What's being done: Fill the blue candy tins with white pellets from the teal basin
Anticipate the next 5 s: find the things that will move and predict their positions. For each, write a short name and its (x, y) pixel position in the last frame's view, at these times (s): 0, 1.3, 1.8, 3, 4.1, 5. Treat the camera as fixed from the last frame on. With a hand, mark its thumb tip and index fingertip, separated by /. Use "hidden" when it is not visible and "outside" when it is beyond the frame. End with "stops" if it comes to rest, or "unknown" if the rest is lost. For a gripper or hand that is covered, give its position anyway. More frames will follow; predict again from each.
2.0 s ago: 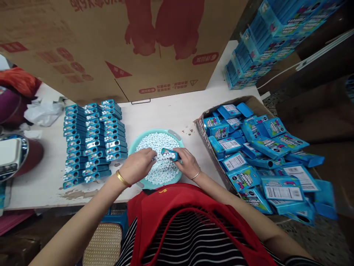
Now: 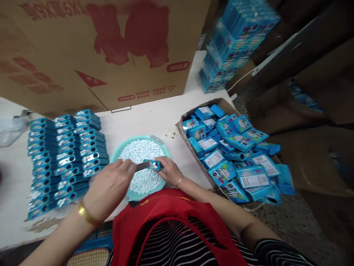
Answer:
metal scoop: (142, 166) (96, 176) (147, 175) (147, 169) (144, 167) (149, 162)
blue candy tin: (153, 165) (99, 178) (96, 180) stops
blue candy tin: hidden (194, 157) (174, 164) (153, 167) (158, 163) (166, 159)
left hand: (133, 173)/(136, 175) (95, 183)/(90, 178) (146, 179)/(147, 178) (137, 172)/(140, 176) (138, 173)/(140, 169) (147, 167)/(150, 165)
right hand: (160, 169)/(154, 161) (196, 164)/(197, 152) (176, 169)/(179, 160) (164, 170)/(156, 163) (169, 166)/(162, 158) (175, 164)/(171, 156)

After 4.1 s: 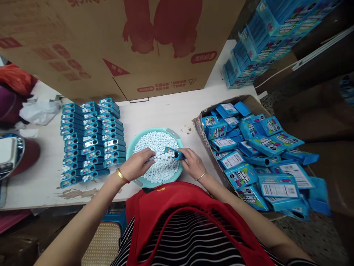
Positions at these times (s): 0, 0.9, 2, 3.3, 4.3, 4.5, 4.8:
metal scoop: (159, 157) (162, 153) (151, 149) (165, 156) (114, 171) (120, 166) (139, 170)
blue candy tin: (174, 154) (183, 151) (176, 152) (169, 156) (112, 177) (113, 170) (113, 170)
left hand: (154, 161)/(156, 158) (160, 157)/(163, 156) (143, 154)/(145, 154) (156, 161)/(160, 164) (110, 180)/(109, 177) (115, 176)/(114, 172) (132, 175)/(134, 174)
right hand: (184, 159)/(177, 150) (190, 158)/(186, 149) (183, 159)/(178, 150) (178, 162)/(170, 153) (220, 151)/(217, 146) (222, 148)/(221, 142) (211, 152)/(216, 140)

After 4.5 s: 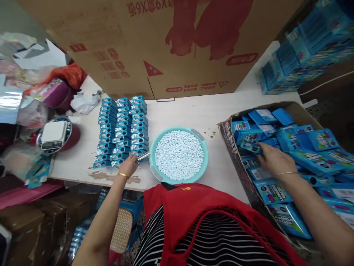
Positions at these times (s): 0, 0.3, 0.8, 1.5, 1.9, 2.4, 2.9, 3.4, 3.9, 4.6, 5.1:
metal scoop: (143, 156) (160, 162) (182, 159) (188, 152) (179, 146) (183, 151) (180, 153) (191, 151) (180, 154) (185, 154) (183, 147)
blue candy tin: (251, 148) (244, 147) (219, 158) (192, 155) (196, 152) (208, 151) (197, 150) (191, 152) (205, 149) (194, 152) (196, 153)
left hand: (138, 164)/(137, 160) (154, 166)/(155, 165) (182, 162)/(184, 159) (180, 156)/(182, 154) (173, 151)/(173, 150) (181, 155)/(184, 153) (175, 155)/(177, 153) (182, 151)/(182, 155) (178, 157)/(181, 156) (178, 156)/(178, 154) (174, 152)/(174, 152)
right hand: (254, 153)/(253, 147) (244, 154)/(251, 142) (220, 162)/(225, 155) (198, 161)/(194, 152) (202, 159)/(198, 149) (211, 157)/(211, 149) (204, 157)/(200, 148) (197, 158)/(194, 149) (207, 155)/(208, 147) (199, 158)/(196, 149) (201, 159)/(197, 149)

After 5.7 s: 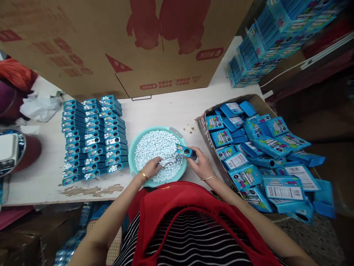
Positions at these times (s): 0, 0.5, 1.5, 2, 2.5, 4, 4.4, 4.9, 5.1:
metal scoop: (166, 160) (161, 158) (109, 179) (107, 171) (146, 161) (171, 155) (148, 151) (162, 154) (161, 155)
blue candy tin: (185, 151) (169, 157) (115, 182) hidden hidden hidden hidden hidden hidden
blue candy tin: (222, 137) (222, 137) (222, 137) (222, 137) (226, 136) (173, 154) (185, 150) (190, 148) (180, 150)
left hand: (162, 165)/(164, 162) (155, 164)/(155, 163) (109, 190)/(107, 184) (115, 178)/(112, 172) (141, 166)/(143, 165) (161, 159)/(163, 163) (143, 153)/(147, 153) (156, 159)/(158, 154) (154, 161)/(156, 156)
right hand: (187, 157)/(187, 149) (177, 163)/(172, 154) (161, 183)/(157, 175) (221, 136)/(224, 136) (221, 135)/(230, 132) (180, 159)/(173, 152) (188, 155)/(188, 147) (190, 154)/(192, 146) (185, 156)/(182, 148)

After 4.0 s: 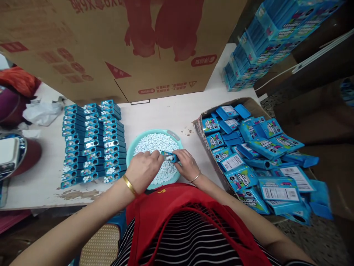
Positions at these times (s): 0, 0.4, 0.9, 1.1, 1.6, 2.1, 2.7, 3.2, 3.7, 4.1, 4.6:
metal scoop: (166, 157) (146, 154) (159, 157) (157, 158) (163, 156) (163, 160) (157, 159) (161, 152) (161, 154) (157, 158) (165, 156)
blue candy tin: (169, 157) (181, 152) (185, 151) (176, 152) (169, 156) (181, 150) (170, 155) (170, 155) (181, 150) (178, 151) (169, 158)
left hand: (157, 161)/(159, 165) (141, 156)/(144, 156) (154, 162)/(155, 157) (150, 163)/(153, 158) (152, 159)/(154, 162) (158, 166)/(162, 162) (149, 163)/(151, 160) (148, 156)/(150, 156) (158, 159)/(162, 155) (151, 161)/(153, 157) (156, 161)/(157, 163)
right hand: (176, 161)/(170, 154) (183, 157)/(183, 150) (186, 156)/(187, 149) (181, 158)/(178, 150) (176, 160)/(170, 153) (183, 155)/(184, 148) (177, 159)/(172, 152) (175, 159)/(171, 152) (183, 156)/(184, 148) (182, 157)/(180, 149) (172, 162)/(169, 155)

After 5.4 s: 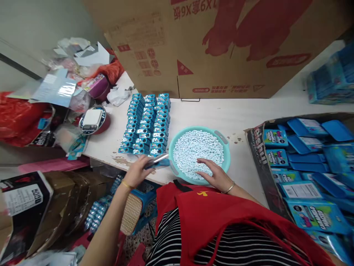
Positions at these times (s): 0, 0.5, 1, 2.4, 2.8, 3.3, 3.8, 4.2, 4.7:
metal scoop: (158, 159) (170, 154) (181, 150) (206, 149) (213, 147) (217, 145) (201, 148) (205, 146) (218, 143)
blue candy tin: (158, 163) hidden hidden (149, 150) stops
blue candy tin: outside outside outside (251, 161) (225, 149) (219, 149) (241, 146) (235, 146) (217, 147)
right hand: (198, 173)/(196, 161) (216, 169)/(215, 163) outside (247, 168)/(248, 159) (226, 157)/(225, 147) (222, 157)/(219, 146) (238, 153)/(243, 145) (235, 154)/(236, 145) (222, 156)/(218, 145)

